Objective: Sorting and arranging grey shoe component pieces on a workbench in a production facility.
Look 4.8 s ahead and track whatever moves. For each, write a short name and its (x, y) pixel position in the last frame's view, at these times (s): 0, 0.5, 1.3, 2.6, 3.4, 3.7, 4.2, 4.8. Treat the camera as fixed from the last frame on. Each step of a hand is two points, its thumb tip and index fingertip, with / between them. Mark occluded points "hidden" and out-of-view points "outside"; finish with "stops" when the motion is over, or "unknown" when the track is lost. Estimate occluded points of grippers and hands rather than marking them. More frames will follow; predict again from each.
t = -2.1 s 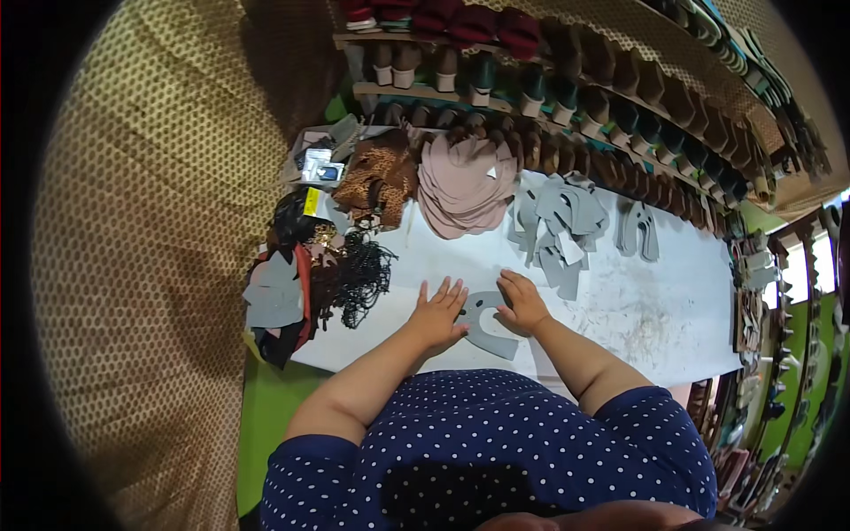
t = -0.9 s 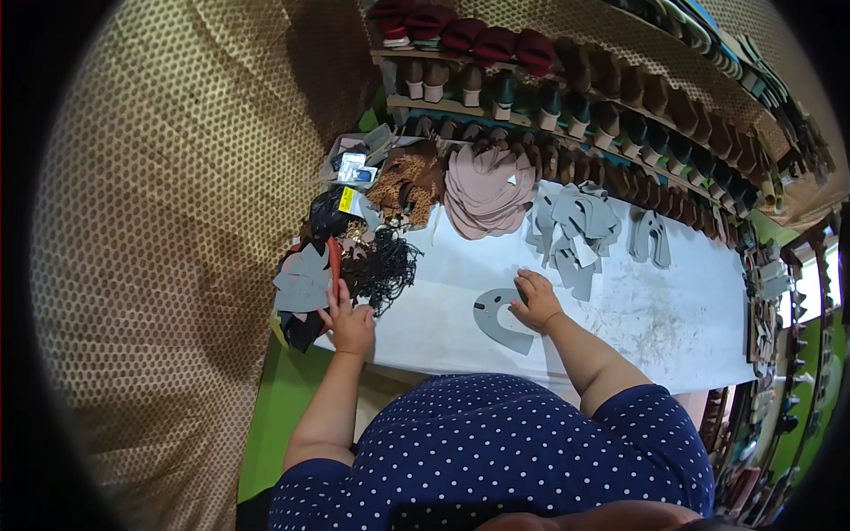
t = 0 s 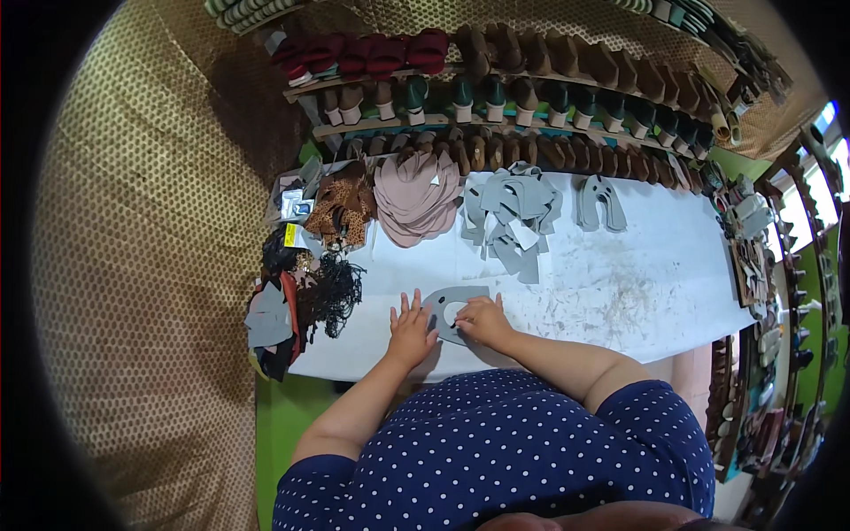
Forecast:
left hand: (437, 333)/(430, 306) (427, 344)/(423, 309) (428, 344)/(425, 310) (426, 347)/(437, 323) (427, 326)/(421, 300) (436, 324)/(431, 317) stops
right hand: (457, 328)/(457, 324) (448, 327)/(443, 322) (451, 334)/(448, 329) (447, 345)/(444, 328) stops

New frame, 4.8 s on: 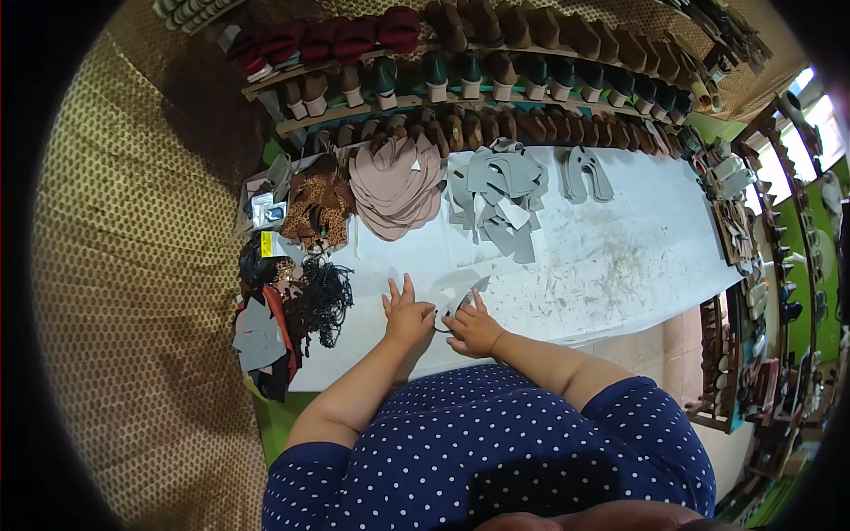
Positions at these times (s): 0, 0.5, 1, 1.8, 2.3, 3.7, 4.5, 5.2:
grey U-shaped shoe upper with black tabs: (453, 295) (450, 300) (464, 285) (460, 290) (433, 303) (391, 307) (382, 301) (378, 297)
left hand: (433, 317)/(434, 311) (432, 315)/(433, 311) (434, 315)/(434, 313) (431, 312)/(427, 298) (430, 314)/(420, 316) (424, 327)/(425, 321) (428, 325)/(429, 318) (423, 349)/(429, 315)
right hand: (451, 341)/(445, 320) (453, 333)/(450, 317) (452, 336)/(447, 320) (452, 337)/(445, 317) (459, 317)/(465, 284) (461, 305)/(470, 281) stops

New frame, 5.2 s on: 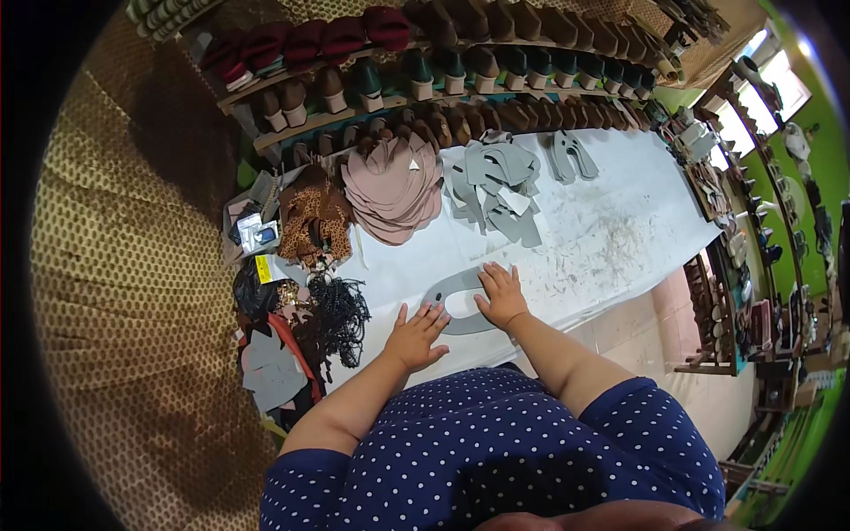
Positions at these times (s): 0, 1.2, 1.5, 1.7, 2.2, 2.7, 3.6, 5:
grey U-shaped shoe upper with black tabs: (436, 299) (463, 267) (463, 267) (463, 267) (463, 267) (463, 267) (463, 267) (568, 263)
left hand: (446, 350)/(446, 315) (446, 346)/(438, 307) (463, 310)/(452, 273) (467, 313)/(451, 272) (450, 323)/(433, 282) (446, 357)/(442, 315) (444, 343)/(432, 300) (507, 269)/(501, 262)

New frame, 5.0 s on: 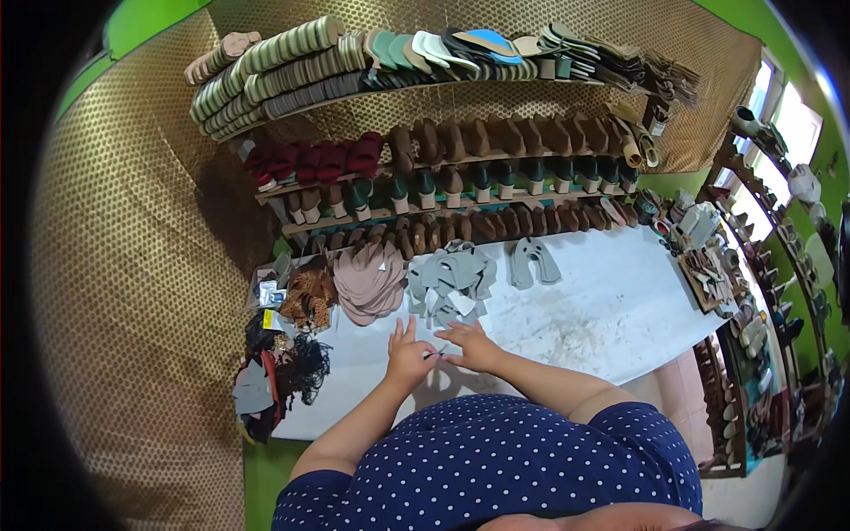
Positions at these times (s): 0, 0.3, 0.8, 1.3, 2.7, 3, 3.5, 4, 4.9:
grey U-shaped shoe upper with black tabs: (440, 349) (478, 322) (532, 261) (529, 247) stops
grey fabric shoe piece: hidden hidden hidden hidden (462, 227) (479, 230) (462, 295) (385, 383) (248, 392)
left hand: (435, 357)/(432, 351) (452, 338)/(443, 317) (428, 367)/(385, 341) (426, 370)/(385, 338) (429, 370)/(388, 337) (429, 367)/(389, 334) (423, 351)/(404, 333) (397, 370)/(393, 372) (260, 408)/(241, 399)
right hand: (447, 357)/(441, 340) (479, 329)/(478, 327) (534, 284)/(532, 282) (537, 249)/(536, 247) (469, 231)/(474, 231) (489, 230)/(492, 228) (472, 286)/(476, 285) (407, 367)/(411, 361) (382, 402)/(386, 394)

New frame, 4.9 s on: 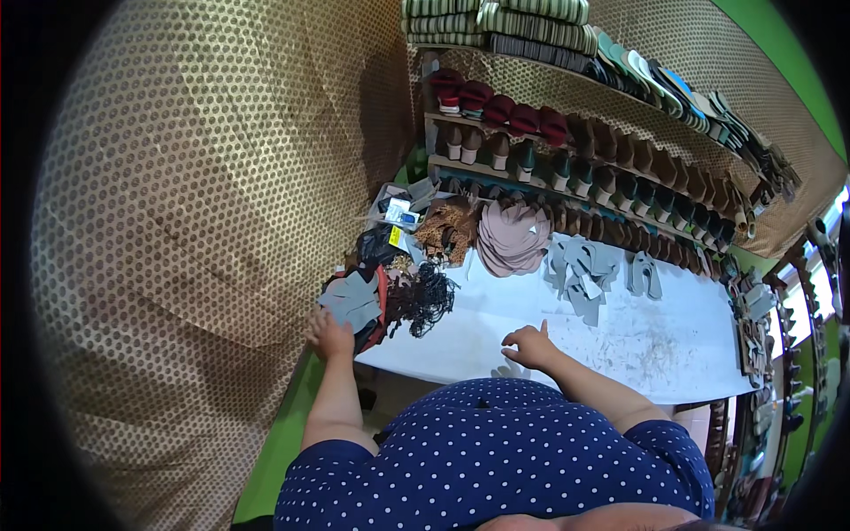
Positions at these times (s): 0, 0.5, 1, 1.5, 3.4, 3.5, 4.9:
grey U-shaped shoe upper: hidden hidden hidden hidden (693, 299) (692, 304) (554, 314)
left hand: (344, 325)/(323, 310) (368, 324)/(351, 308) unknown
right hand: (505, 353)/(507, 348) (515, 352)/(516, 346) (577, 325)/(576, 321) (599, 299)/(598, 299) (580, 310)/(576, 298) (578, 316)/(574, 301) (581, 325)/(582, 302)

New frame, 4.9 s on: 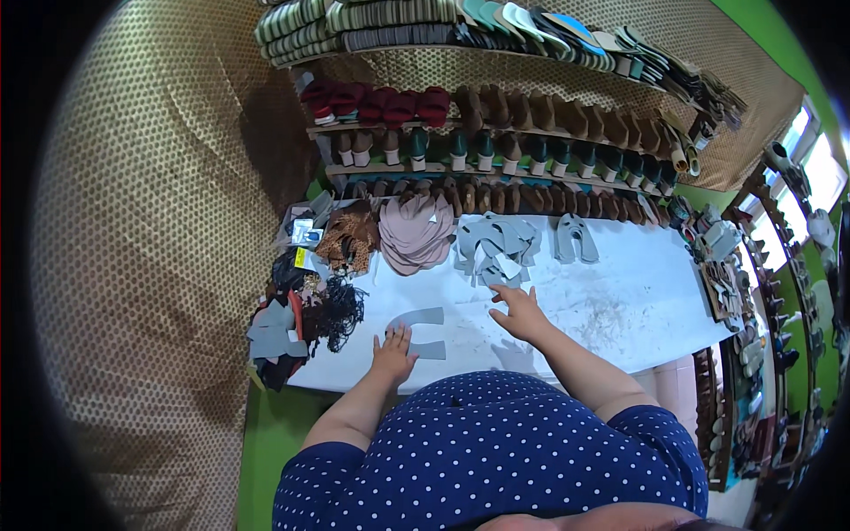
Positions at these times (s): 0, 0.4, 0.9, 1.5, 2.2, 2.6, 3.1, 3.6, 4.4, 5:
grey U-shaped shoe upper: (402, 325) (382, 341) stops
small black strip: hidden hidden hidden hidden hidden hidden (383, 301) (431, 313) (408, 325) hidden
left hand: (416, 355)/(408, 330) (371, 339)/(354, 318) (324, 347)/(317, 343) (325, 337)/(319, 336) (358, 314)/(352, 315) (352, 317)/(348, 317) (379, 309)/(382, 307) (422, 327)/(416, 314) (404, 365)/(389, 337) (403, 364)/(392, 340)
right hand: (493, 314)/(492, 287) (482, 312)/(480, 285) (462, 316)/(460, 291) (460, 323)/(458, 307) (456, 322)/(453, 311) (455, 322)/(452, 309) (441, 321)/(438, 311) (429, 319)/(431, 319) (416, 326)/(415, 325) (425, 343)/(412, 329)

